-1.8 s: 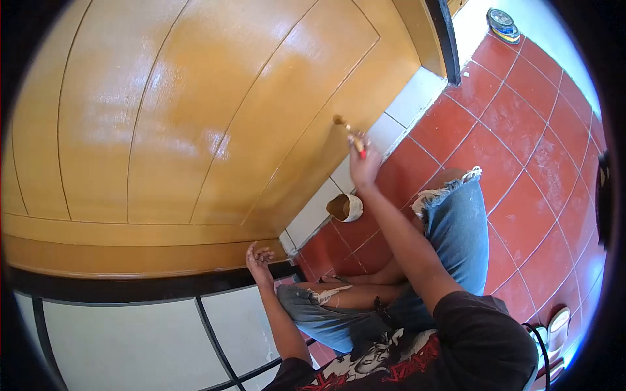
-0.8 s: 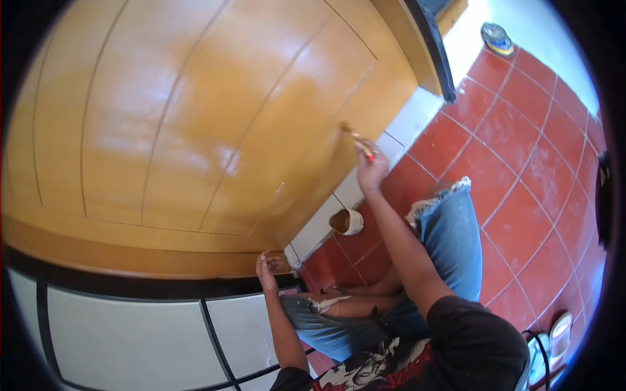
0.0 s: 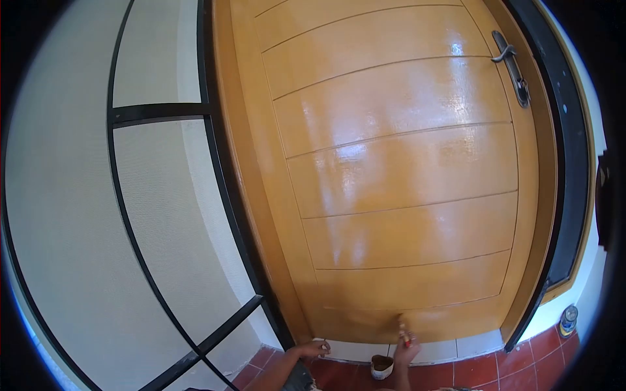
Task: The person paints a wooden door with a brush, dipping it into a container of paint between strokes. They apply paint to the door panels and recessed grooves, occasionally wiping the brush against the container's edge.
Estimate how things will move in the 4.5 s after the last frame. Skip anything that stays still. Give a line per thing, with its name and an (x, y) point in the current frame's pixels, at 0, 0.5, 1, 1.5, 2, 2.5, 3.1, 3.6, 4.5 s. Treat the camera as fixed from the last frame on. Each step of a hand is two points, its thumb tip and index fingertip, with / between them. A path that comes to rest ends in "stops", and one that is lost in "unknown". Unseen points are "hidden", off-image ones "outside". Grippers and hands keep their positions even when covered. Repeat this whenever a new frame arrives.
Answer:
wooden paintbrush with red tip: (404, 331) (406, 332) (418, 327) (433, 324) (448, 326) (455, 332) (434, 328) (428, 328) (380, 330)
right hand: (403, 337)/(405, 333) (405, 335)/(408, 331) (416, 330)/(420, 328) (431, 331)/(432, 326) (446, 328)/(448, 328) (449, 330)/(449, 331) (428, 329)/(429, 329) (426, 328)/(427, 329) (378, 332)/(380, 331)

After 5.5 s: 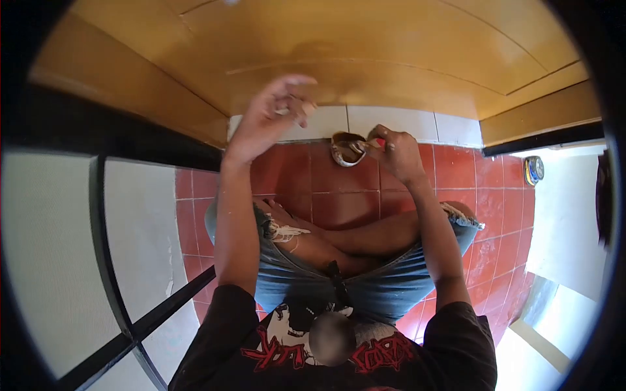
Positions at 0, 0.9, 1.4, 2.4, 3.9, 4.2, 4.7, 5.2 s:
wooden paintbrush with red tip: (364, 146) (350, 147) (359, 141) (364, 137) (362, 143) (369, 137) (376, 132) (381, 131)
left hand: (307, 107)/(311, 81) (280, 84)/(281, 74) (279, 84)/(278, 75) (284, 84)/(285, 75) stops
right hand: (366, 147)/(374, 139) (351, 148)/(356, 142) (358, 143)/(365, 138) (360, 137)/(365, 136) (361, 145)/(369, 142) (368, 133)/(370, 135) (377, 124)/(382, 135) (382, 126)/(386, 127)

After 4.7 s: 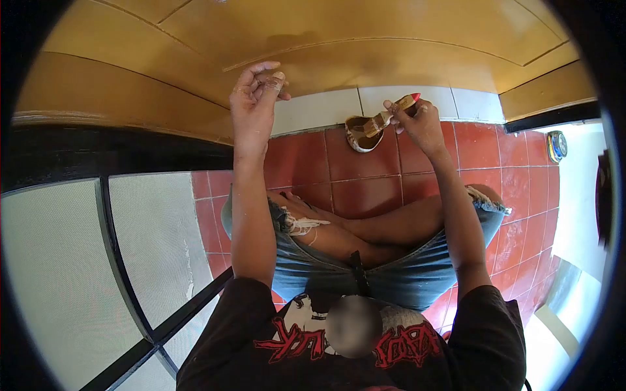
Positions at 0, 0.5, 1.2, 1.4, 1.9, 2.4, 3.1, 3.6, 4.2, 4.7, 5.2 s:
wooden paintbrush with red tip: (389, 113) (395, 112) (395, 115) (391, 115) (384, 119) (391, 117) (402, 116) (407, 115) (407, 111) (442, 91) (524, 65)
left hand: (279, 75)/(279, 64) (282, 76)/(280, 68) (283, 76)/(281, 67) (281, 76)/(279, 67) (282, 77)/(279, 66) (286, 80)/(284, 66) (298, 125)/(299, 99) (273, 148)/(276, 131) (264, 141)/(267, 129) stops
right hand: (389, 105)/(395, 116) (395, 106)/(399, 107) (393, 106)/(397, 106) (390, 108)/(396, 111) (382, 117)/(387, 118) (386, 113)/(393, 118) (403, 108)/(408, 117) (407, 104)/(406, 115) (407, 100)/(403, 107) (441, 87)/(434, 87) (541, 81)/(526, 70)

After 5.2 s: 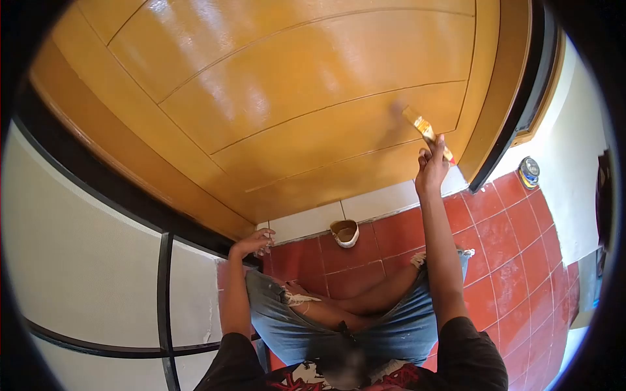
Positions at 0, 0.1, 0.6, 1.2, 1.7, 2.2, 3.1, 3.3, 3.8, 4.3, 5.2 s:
wooden paintbrush with red tip: (427, 134) (413, 149) (431, 138) (444, 140) (421, 142) (391, 153) (392, 160) (379, 159) (334, 182) (336, 162) (351, 154)
right hand: (442, 137)/(433, 136) (426, 149)/(421, 151) (425, 139)/(427, 137) (436, 140)/(440, 140) (418, 142)/(423, 138) (388, 157)/(392, 150) (389, 161)/(396, 157) (378, 162)/(382, 157) (334, 186)/(335, 177) (332, 167)/(339, 163) (349, 153)/(353, 153)

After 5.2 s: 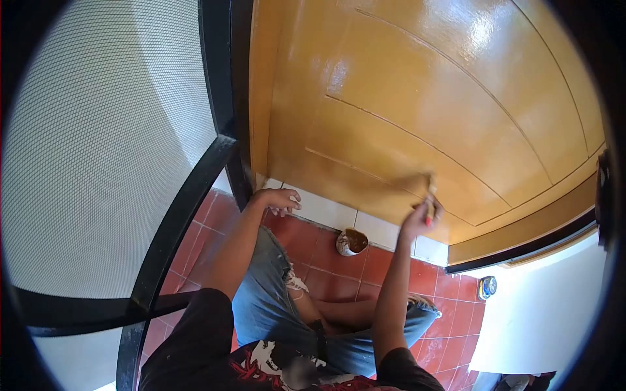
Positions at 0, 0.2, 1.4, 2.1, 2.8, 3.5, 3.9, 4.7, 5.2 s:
wooden paintbrush with red tip: (430, 199) (423, 196) (456, 219) (483, 228) (493, 230) (484, 244) (474, 220) (484, 235) (435, 220)
right hand: (431, 198)/(431, 200) (421, 193)/(427, 195) (455, 214)/(454, 217) (480, 224)/(478, 225) (494, 229)/(493, 231) (484, 242)/(485, 243) (473, 219)/(472, 217) (485, 233)/(484, 233) (433, 223)/(434, 216)

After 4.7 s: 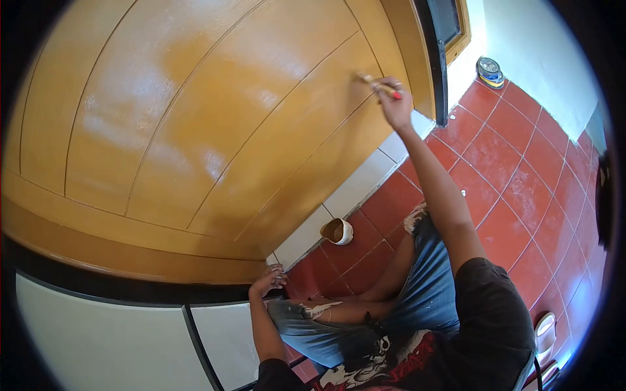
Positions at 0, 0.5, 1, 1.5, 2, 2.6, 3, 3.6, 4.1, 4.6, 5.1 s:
wooden paintbrush with red tip: (379, 86) (313, 169) (370, 102) (383, 87) (369, 90) (365, 85) (316, 120) (335, 104) (294, 155) (299, 158) (309, 201)
right hand: (374, 85)/(377, 84) (313, 175)/(309, 168) (366, 103)/(373, 99) (381, 89)/(387, 87) (360, 96)/(362, 94) (358, 91)/(362, 86) (313, 121)/(316, 121) (329, 105)/(332, 102) (287, 157)/(293, 151) (290, 161)/(301, 161) (305, 198)/(314, 199)

